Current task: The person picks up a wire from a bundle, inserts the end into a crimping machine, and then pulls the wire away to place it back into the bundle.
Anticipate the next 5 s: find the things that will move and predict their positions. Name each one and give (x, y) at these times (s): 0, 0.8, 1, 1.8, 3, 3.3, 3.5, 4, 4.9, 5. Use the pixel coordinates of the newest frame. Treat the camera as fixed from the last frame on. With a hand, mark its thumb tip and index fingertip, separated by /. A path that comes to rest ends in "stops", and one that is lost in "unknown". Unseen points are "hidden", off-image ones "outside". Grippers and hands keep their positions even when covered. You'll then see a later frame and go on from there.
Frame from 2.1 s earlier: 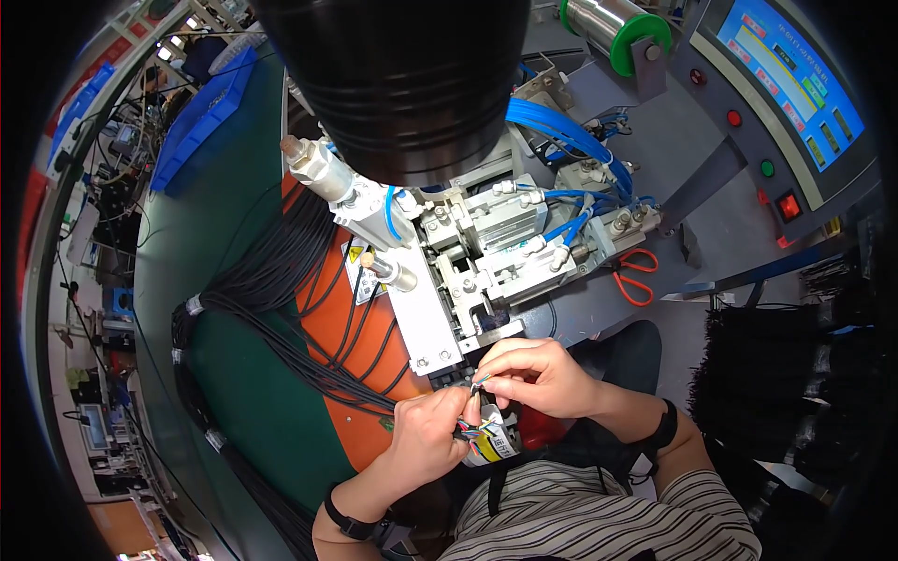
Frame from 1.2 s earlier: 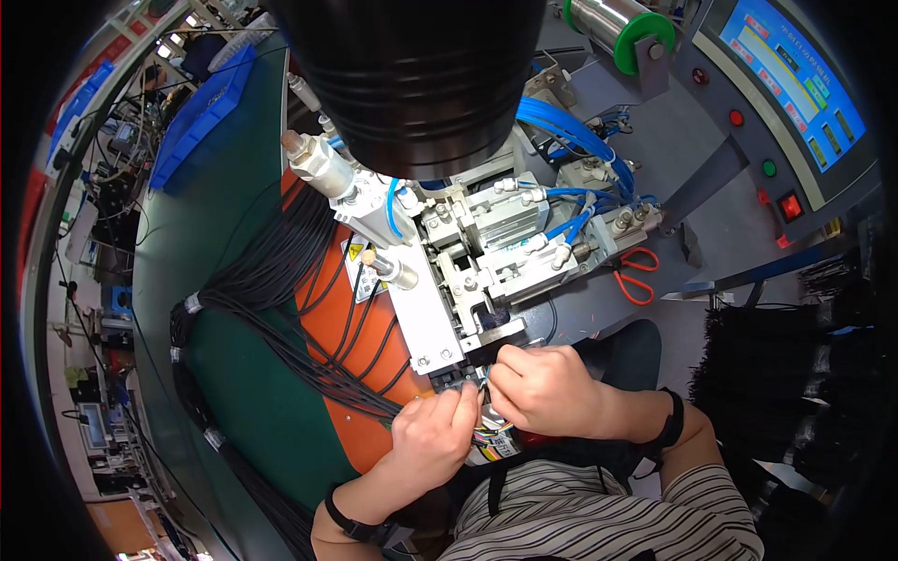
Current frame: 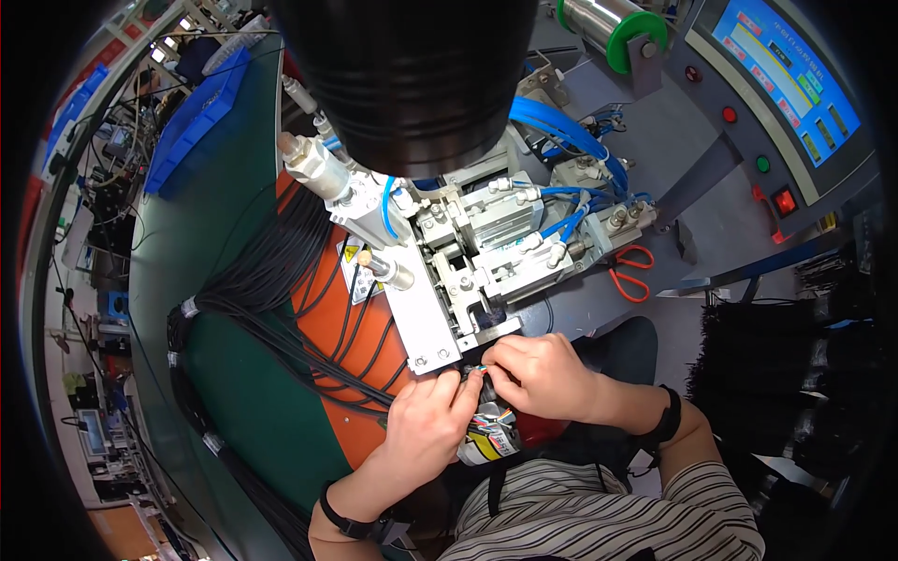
bunch of black cables: (341, 387) (325, 385) (321, 381) (340, 384) stops
black cable with colored wire ends: hidden (428, 420) (430, 421) (474, 382) (474, 394) (475, 376) stops
left hand: (461, 414)/(476, 372) (430, 406)/(428, 385) (418, 395)/(412, 383) (472, 403)/(473, 386) (479, 412)/(475, 403) (468, 412)/(471, 387) (458, 421)/(470, 376) (459, 424)/(477, 380) (461, 414)/(476, 373) (459, 412)/(475, 372)
right hand: (490, 374)/(489, 363) (456, 425)/(441, 409) (461, 431)/(446, 413) (492, 383)/(475, 372) (490, 390)/(477, 388) (493, 381)/(505, 378) (493, 381)/(503, 380) (492, 381)/(501, 379) (489, 376)/(491, 368) (489, 373)/(491, 365)

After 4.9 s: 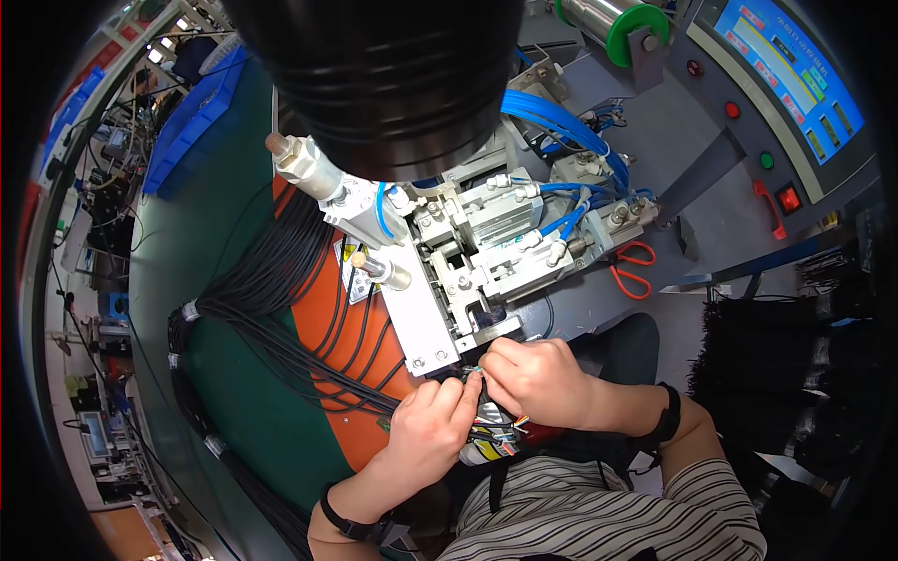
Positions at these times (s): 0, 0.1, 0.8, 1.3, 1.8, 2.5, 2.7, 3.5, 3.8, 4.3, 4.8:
bunch of black cables: (342, 384) (341, 382) (326, 390) (337, 388) (341, 389) (339, 389) (338, 386) (334, 387) (339, 392) (339, 372) (290, 289)
black cable with colored wire ends: hidden hidden (451, 407) (472, 400) (470, 386) (468, 385) (466, 387) (467, 379) (472, 381) (469, 360) hidden
left hand: (462, 414)/(476, 373) (460, 412)/(475, 372) (446, 415)/(438, 406) (473, 409)/(468, 395) (467, 398)/(463, 388) (469, 397)/(464, 392) (467, 398)/(461, 394) (471, 389)/(466, 388) (473, 392)/(466, 392) (470, 372)/(464, 374) (457, 397)/(456, 401)
right hand: (490, 375)/(492, 368) (490, 372)/(492, 365) (472, 408)/(459, 395) (483, 399)/(471, 390) (489, 384)/(476, 372) (485, 383)/(476, 373) (478, 394)/(469, 385) (483, 379)/(468, 374) (484, 382)/(470, 377) (479, 360)/(466, 358) (462, 375)/(456, 372)

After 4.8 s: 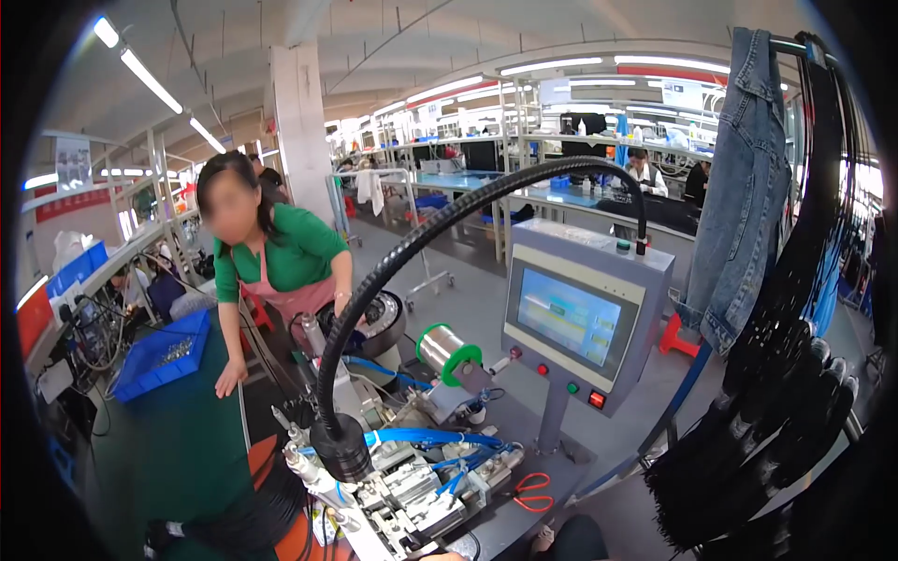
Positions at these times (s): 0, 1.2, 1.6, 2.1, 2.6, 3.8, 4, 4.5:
bunch of black cables: (274, 522) outside outside outside outside outside stops

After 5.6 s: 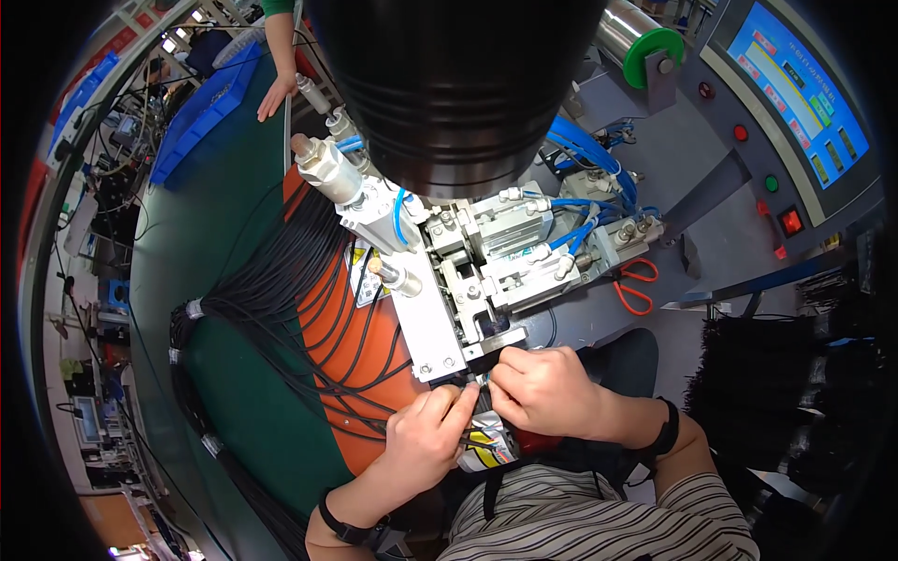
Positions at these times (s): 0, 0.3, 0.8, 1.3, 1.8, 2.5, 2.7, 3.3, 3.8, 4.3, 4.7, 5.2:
bunch of black cables: (337, 400) (337, 399) (338, 399) (328, 391) (330, 392) (342, 393) (342, 393) (347, 368) (340, 380) (333, 392) (338, 391) (342, 396)
black cable with colored wire ends: hidden hidden hidden hidden (453, 413) (463, 398) (462, 401) (439, 395) (455, 399) (472, 402) (474, 381) (477, 382)
left hand: (459, 430)/(472, 391) (455, 429)/(474, 382) (467, 420)/(481, 381) (448, 422)/(460, 383) (451, 416)/(448, 400) (472, 406)/(467, 403) (471, 407)/(465, 408) (441, 402)/(445, 407) (414, 380)/(420, 383) (471, 424)/(469, 424) (459, 421)/(470, 385) (456, 426)/(471, 387)
right hand: (492, 385)/(502, 385) (495, 387)/(497, 380) (495, 387)/(501, 381) (488, 379)/(495, 373) (468, 409)/(459, 389) (484, 418)/(463, 373) (482, 410)/(465, 377) (460, 393)/(443, 391) (440, 386)/(430, 383) (484, 403)/(476, 399) (492, 383)/(500, 382) (492, 387)/(497, 382)

